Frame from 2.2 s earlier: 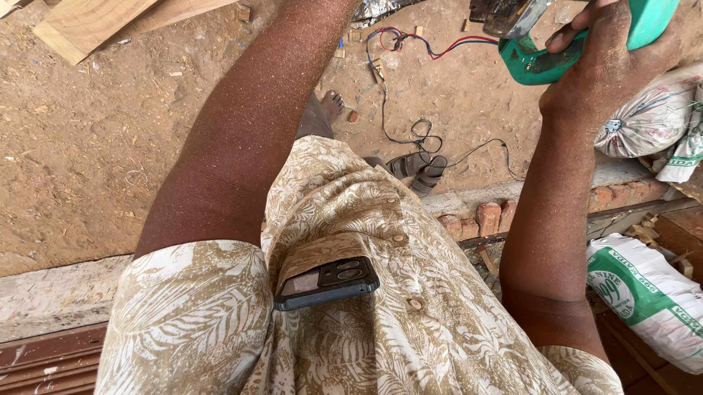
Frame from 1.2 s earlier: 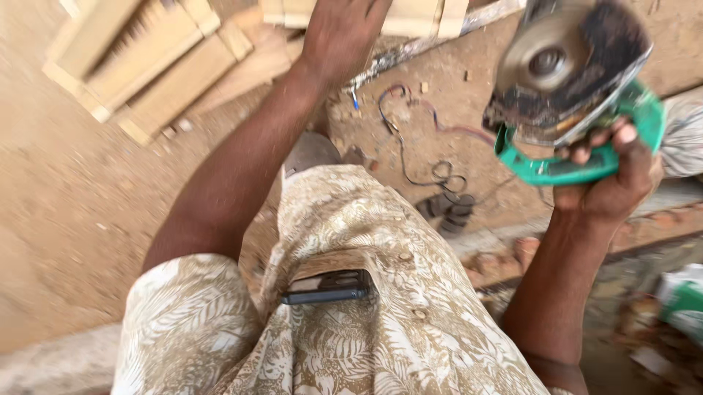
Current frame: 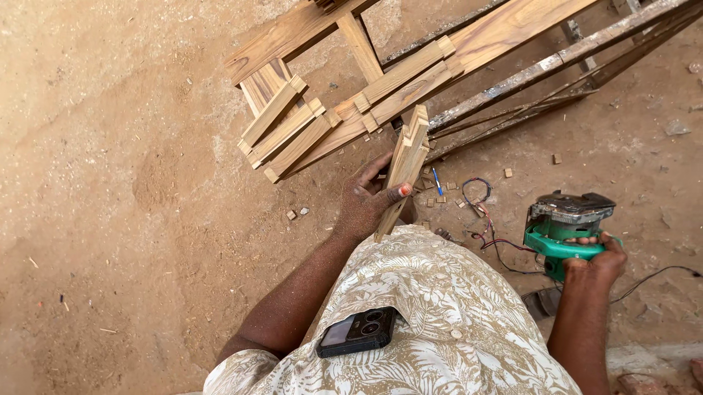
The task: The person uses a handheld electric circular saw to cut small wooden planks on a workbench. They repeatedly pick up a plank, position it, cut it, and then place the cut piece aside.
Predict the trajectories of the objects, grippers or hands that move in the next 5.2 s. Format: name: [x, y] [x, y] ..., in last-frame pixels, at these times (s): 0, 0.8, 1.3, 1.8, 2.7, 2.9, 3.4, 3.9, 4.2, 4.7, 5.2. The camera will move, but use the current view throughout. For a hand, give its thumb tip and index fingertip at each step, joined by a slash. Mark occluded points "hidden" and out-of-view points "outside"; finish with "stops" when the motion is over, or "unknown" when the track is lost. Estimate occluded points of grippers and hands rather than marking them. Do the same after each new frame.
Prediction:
green electric circular saw: [569, 228] [531, 239] [531, 262] [521, 295] [516, 295] [515, 298] [517, 305] [512, 300] [513, 298] [506, 283] [503, 283]
short wooden plank with notched ends: [403, 170] [293, 195] [353, 108] [445, 28] [441, 35] [442, 34] [439, 29] [432, 34] [428, 35] [424, 8] [254, 102]
left hand: [409, 189]/[392, 153] [326, 178]/[330, 160] [372, 95]/[377, 91] [448, 22]/[449, 38] [444, 33]/[431, 48] [444, 33]/[430, 48] [441, 37]/[424, 46] [437, 37]/[431, 45] [432, 39]/[429, 48] [440, 15]/[429, 23] [257, 100]/[265, 103]
right hand: [607, 232]/[605, 236] [564, 234]/[558, 237] [569, 259]/[561, 259] [567, 296]/[554, 303] [554, 299]/[542, 302] [553, 302]/[541, 307] [554, 310]/[543, 314] [549, 305]/[538, 308] [549, 303]/[538, 306] [542, 281]/[531, 284] [537, 270]/[526, 276]

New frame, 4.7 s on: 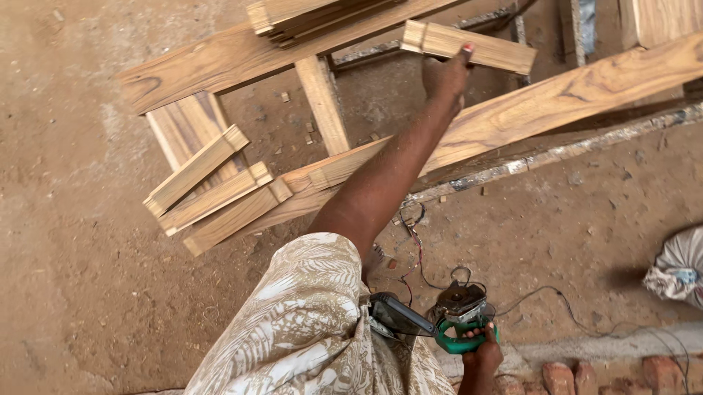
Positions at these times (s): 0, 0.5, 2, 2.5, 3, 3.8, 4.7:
green electric circular saw: [462, 315] [459, 314] [481, 292] [482, 296] [488, 310] [507, 225] [479, 162]
short wooden plank with notched ends: [468, 47] [255, 93] [257, 64] [257, 64] [257, 64] hidden hidden
short wooden plank with scored ends: [346, 167] [346, 167] [346, 167] [346, 167] [389, 133] [369, 129] [376, 136]
short wooden plank with scored ends: [379, 193] [379, 193] [379, 193] [379, 193] [386, 152] [336, 151] [336, 151]
left hand: [467, 47]/[452, 50] [251, 83]/[259, 86] [381, 158]/[389, 128] [378, 157]/[385, 132] [382, 139]/[389, 115] [403, 142]/[389, 115] [402, 143]/[394, 136]
right hand: [495, 319]/[485, 320] [492, 308]/[482, 312] [508, 296]/[503, 298] [506, 297]/[504, 298] [514, 311]/[513, 313] [533, 253]/[532, 246] [485, 174]/[494, 174]

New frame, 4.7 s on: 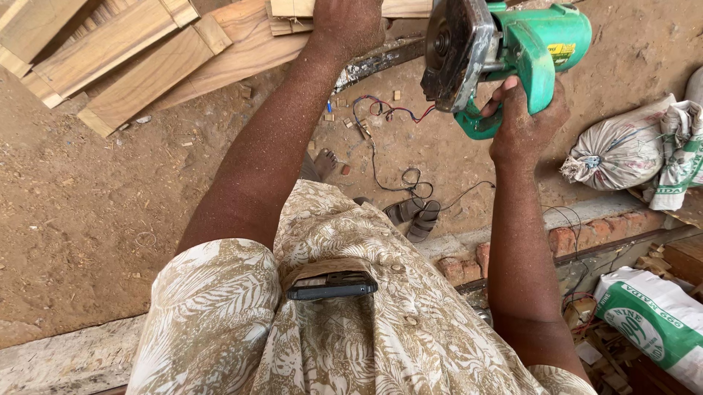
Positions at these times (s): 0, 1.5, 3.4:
green electric circular saw: [503, 57] [505, 44] [526, 31]
short wooden plank with scored ends: [368, 5] hidden [344, 17]
left hand: [382, 20]/[372, 7] [378, 29]/[368, 21] [375, 28]/[367, 20]
right hand: [512, 75]/[517, 75] [516, 50]/[528, 44] [562, 16]/[558, 17]

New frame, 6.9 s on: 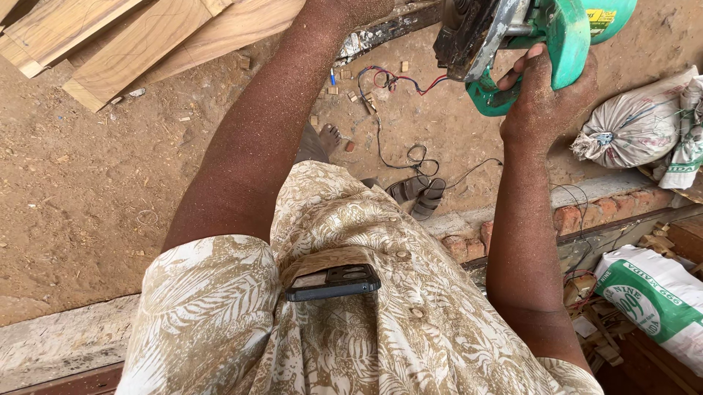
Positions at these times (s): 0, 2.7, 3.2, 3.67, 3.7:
green electric circular saw: [525, 38] [559, 43] [556, 93] [546, 98] [543, 96]
right hand: [540, 48]/[561, 36] [598, 82]/[592, 89] [582, 132]/[582, 133] [576, 134]/[572, 133] [574, 133]/[569, 131]

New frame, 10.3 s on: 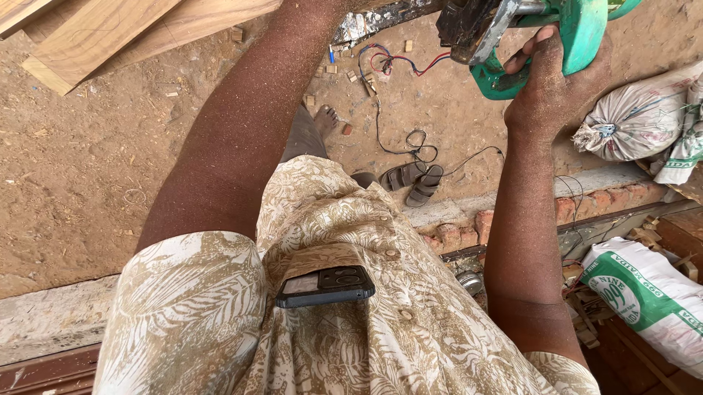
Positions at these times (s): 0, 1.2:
right hand: [552, 32]/[573, 21] [560, 26]/[585, 5]

